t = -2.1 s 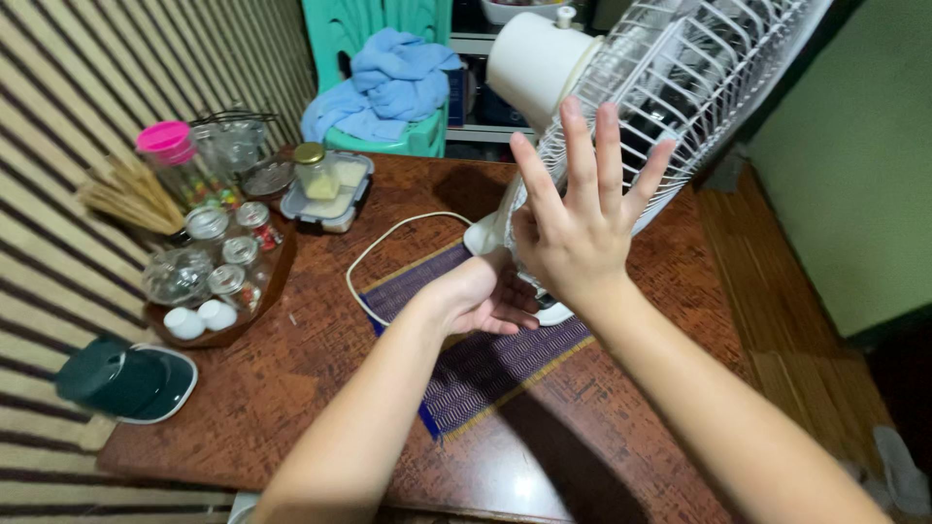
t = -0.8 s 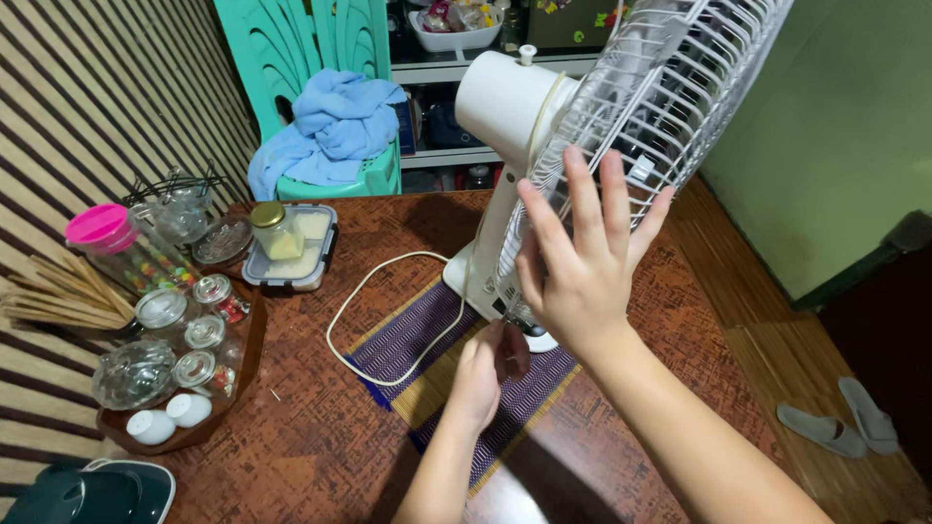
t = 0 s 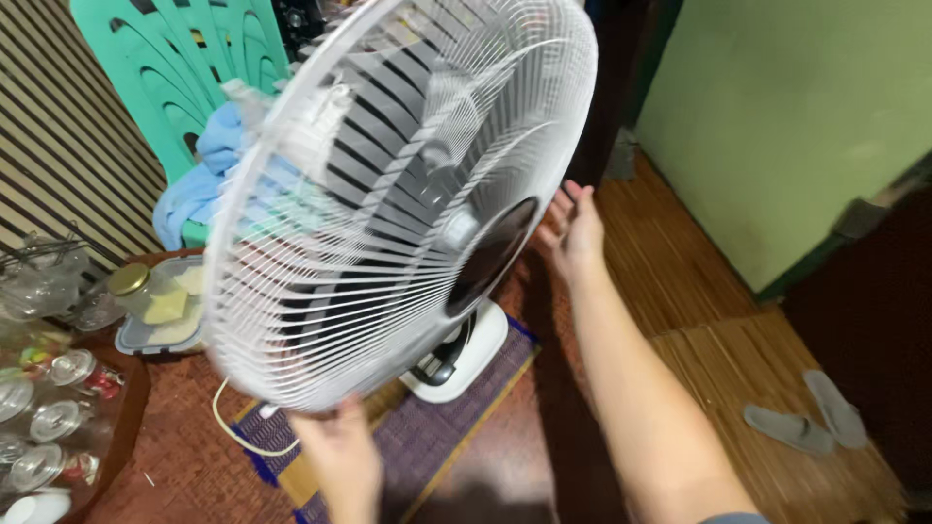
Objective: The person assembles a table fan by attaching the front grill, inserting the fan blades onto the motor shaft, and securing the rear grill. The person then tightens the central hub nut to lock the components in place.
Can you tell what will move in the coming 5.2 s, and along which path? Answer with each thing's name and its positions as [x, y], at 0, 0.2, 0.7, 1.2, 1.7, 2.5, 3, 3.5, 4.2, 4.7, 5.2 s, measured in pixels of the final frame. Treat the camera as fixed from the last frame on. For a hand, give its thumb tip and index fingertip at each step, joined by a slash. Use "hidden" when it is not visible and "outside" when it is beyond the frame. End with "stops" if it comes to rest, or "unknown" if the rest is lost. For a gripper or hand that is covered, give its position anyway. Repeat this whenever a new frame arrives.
white table fan body with rear grill: [400, 204] [418, 179] [404, 193] [423, 183] [431, 180] [380, 185] stops
white front fan grill: [430, 218] [455, 198] [508, 204] [465, 225] [461, 228] [550, 232] [563, 266] [505, 463] outside outside outside
black fan blade propeller: [422, 204] [417, 212] [416, 225] [414, 215] stops
left hand: [351, 397]/[283, 380] [309, 387]/[265, 375] [263, 421]/[262, 369] [342, 417]/[361, 357] [335, 403]/[357, 368] [326, 440]/[204, 423] [350, 446]/[268, 424] outside outside outside outside
right hand: [589, 190]/[565, 183] [573, 204]/[561, 196] [590, 243]/[578, 226] [470, 310]/[467, 319] [457, 331]/[442, 326] [581, 209]/[560, 193] [624, 245]/[602, 236] [613, 340]/[585, 334] [328, 402]/[305, 404] [323, 399]/[318, 395] [348, 392]/[356, 389]

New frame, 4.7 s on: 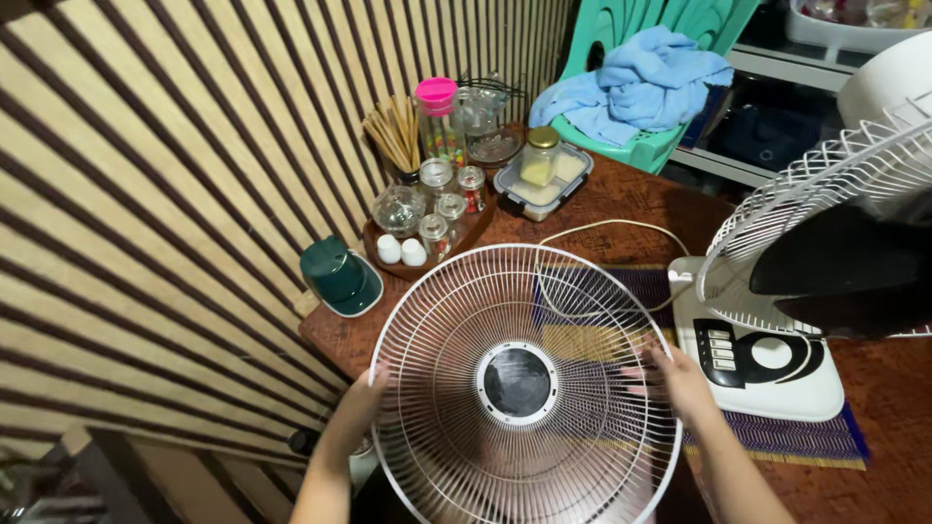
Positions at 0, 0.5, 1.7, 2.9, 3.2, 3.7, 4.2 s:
white table fan body with rear grill: [830, 218] [830, 218] outside outside outside outside outside
white front fan grill: [517, 383] [543, 352] [741, 373] stops
left hand: [388, 361]/[407, 359] [418, 334]/[394, 316] [794, 431]/[770, 369] outside outside outside outside
right hand: [655, 348]/[641, 339] [661, 355]/[661, 357] [836, 412]/[889, 402] outside outside outside outside

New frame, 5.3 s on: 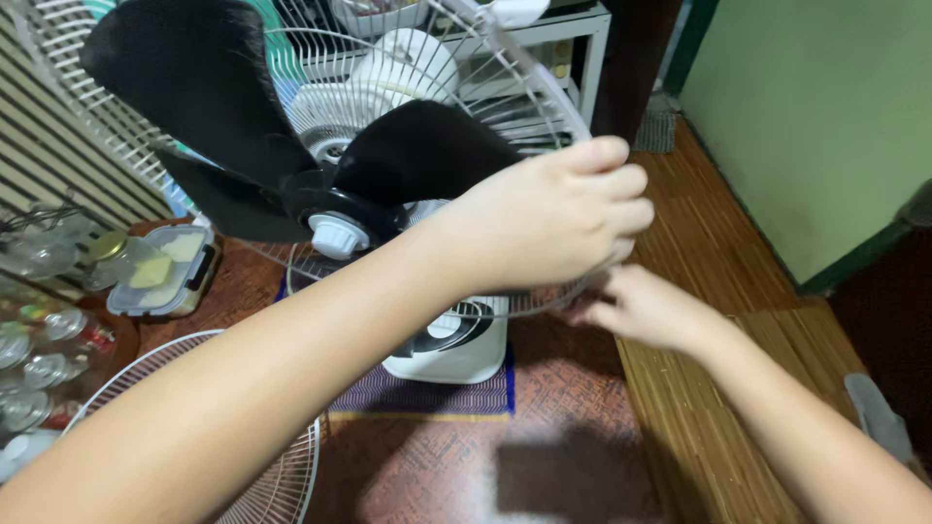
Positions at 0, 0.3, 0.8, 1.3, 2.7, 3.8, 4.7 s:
white table fan body with rear grill: [371, 146] [390, 167] [380, 206] [400, 215] [381, 204] [401, 160] [443, 155]
left hand: [600, 248]/[590, 242] [537, 336]/[537, 322] [405, 421]/[324, 346] [440, 384]/[440, 367] [493, 384]/[469, 395] [476, 381]/[425, 340] [438, 371]/[386, 334]
right hand: [583, 310]/[568, 302] [541, 360]/[520, 357] [446, 424]/[443, 421] [436, 417]/[432, 412] [462, 407]/[462, 394] [557, 268]/[548, 264] [527, 248]/[518, 260]

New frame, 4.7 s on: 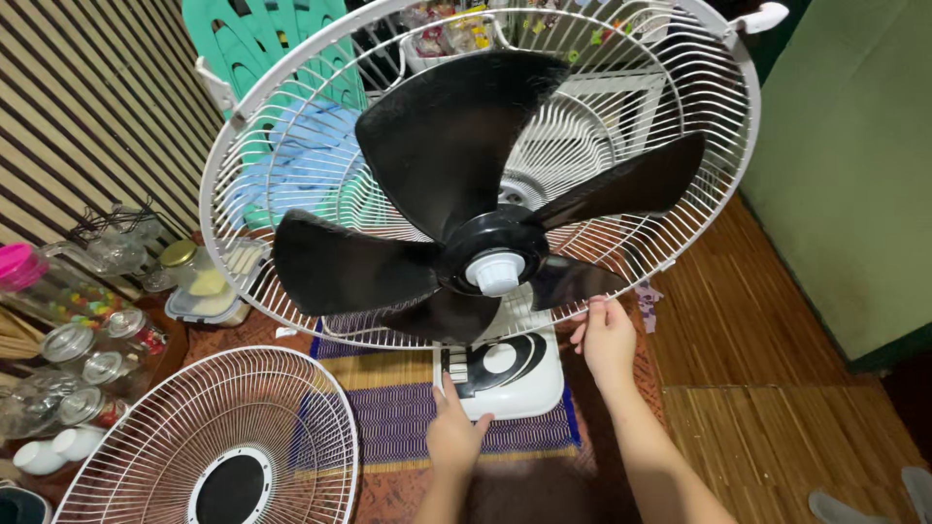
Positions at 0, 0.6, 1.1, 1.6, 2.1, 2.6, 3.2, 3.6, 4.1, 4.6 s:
black fan blade propeller: [492, 250] [492, 250] [482, 247] [491, 237] stops
white hub nut: [495, 274] [495, 274] [478, 281] [488, 266] [482, 267] [496, 259] [510, 252] [497, 251] [481, 262] [482, 261]
left hand: [492, 417]/[441, 373] [395, 332]/[398, 311] [463, 236]/[443, 237] [481, 240]/[450, 241] [475, 238]/[446, 249] [470, 216]/[470, 244] [469, 222]/[469, 222] [470, 207]/[464, 248] [479, 213]/[471, 224] [476, 210]/[474, 213]
right hand: [597, 299]/[585, 311] [564, 310]/[556, 310] [481, 271]/[504, 297] [497, 250]/[503, 287] [483, 255]/[509, 285] [534, 247]/[527, 270] [558, 259]/[542, 280] [544, 250]/[528, 277] [479, 281]/[485, 302] [518, 262]/[532, 279]

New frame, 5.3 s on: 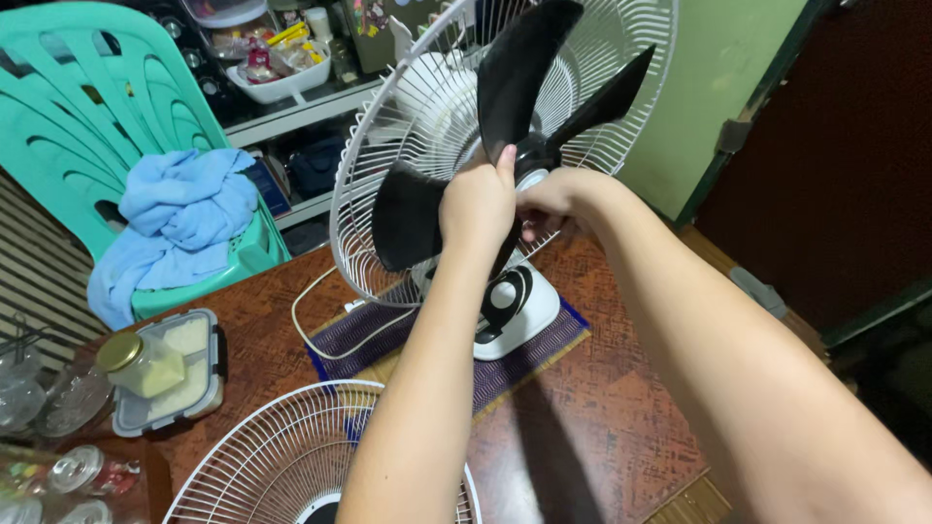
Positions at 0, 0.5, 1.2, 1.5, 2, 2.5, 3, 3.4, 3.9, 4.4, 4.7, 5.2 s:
white hub nut: [532, 182] [528, 174] [530, 177] [529, 180] [534, 188] [530, 187] [538, 189] [543, 181] [541, 186] [538, 187] [536, 188] [558, 206]
left hand: [512, 148]/[497, 180] [510, 141]/[494, 161] [510, 147]/[494, 159] [506, 150]/[493, 181] [508, 155]/[497, 191] [497, 160]/[487, 202] [503, 158]/[491, 200] stops
right hand: [508, 211]/[527, 224] [532, 197]/[543, 195] [535, 199]/[547, 199] [514, 215]/[538, 212] [522, 204]/[549, 198] [561, 174]/[536, 206] [552, 192]/[529, 216] [530, 205]/[548, 185] [538, 197]/[547, 188] [541, 200]/[555, 189] [544, 195]/[536, 207] [559, 212]/[557, 218]

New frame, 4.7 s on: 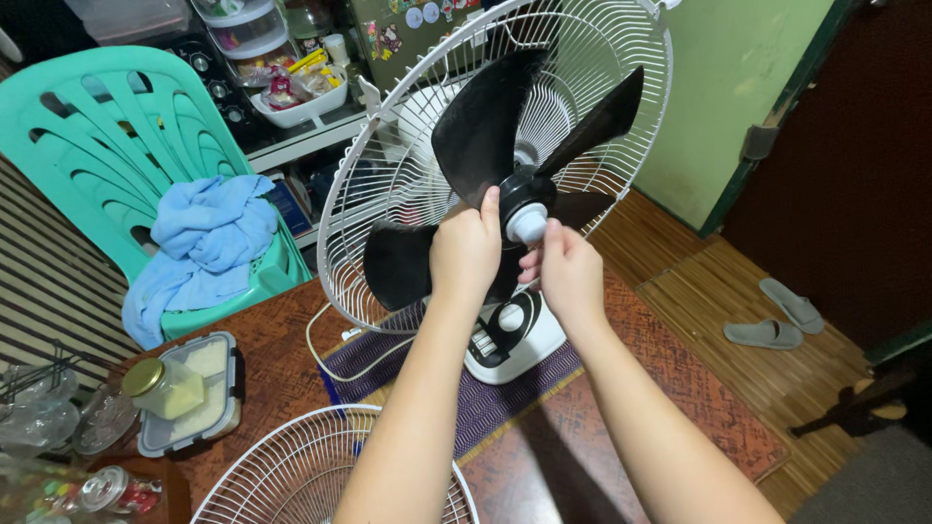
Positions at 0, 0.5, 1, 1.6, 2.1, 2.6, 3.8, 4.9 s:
white table fan body with rear grill: [498, 167] [498, 167] [498, 167] [498, 167] [498, 167] [498, 167] [498, 167] [473, 180]
black fan blade propeller: [524, 198] [524, 202] [527, 206] [530, 204] [533, 211] [535, 206] [550, 216] [566, 230]
white hub nut: [527, 223] [553, 239] [626, 371] [688, 393] stops
left hand: [494, 191]/[487, 227] [494, 190]/[485, 225] [498, 191]/[485, 227] [499, 192]/[485, 235] [504, 193]/[492, 221] [508, 190]/[494, 229] [521, 204]/[507, 234] [541, 225]/[532, 263]
right hand: [539, 227]/[534, 237] [557, 242]/[556, 247] [621, 377]/[639, 364] [602, 277]/[612, 265] [538, 231]/[568, 231] [537, 221]/[565, 223] [636, 78]/[656, 58] [574, 8]/[602, 13]

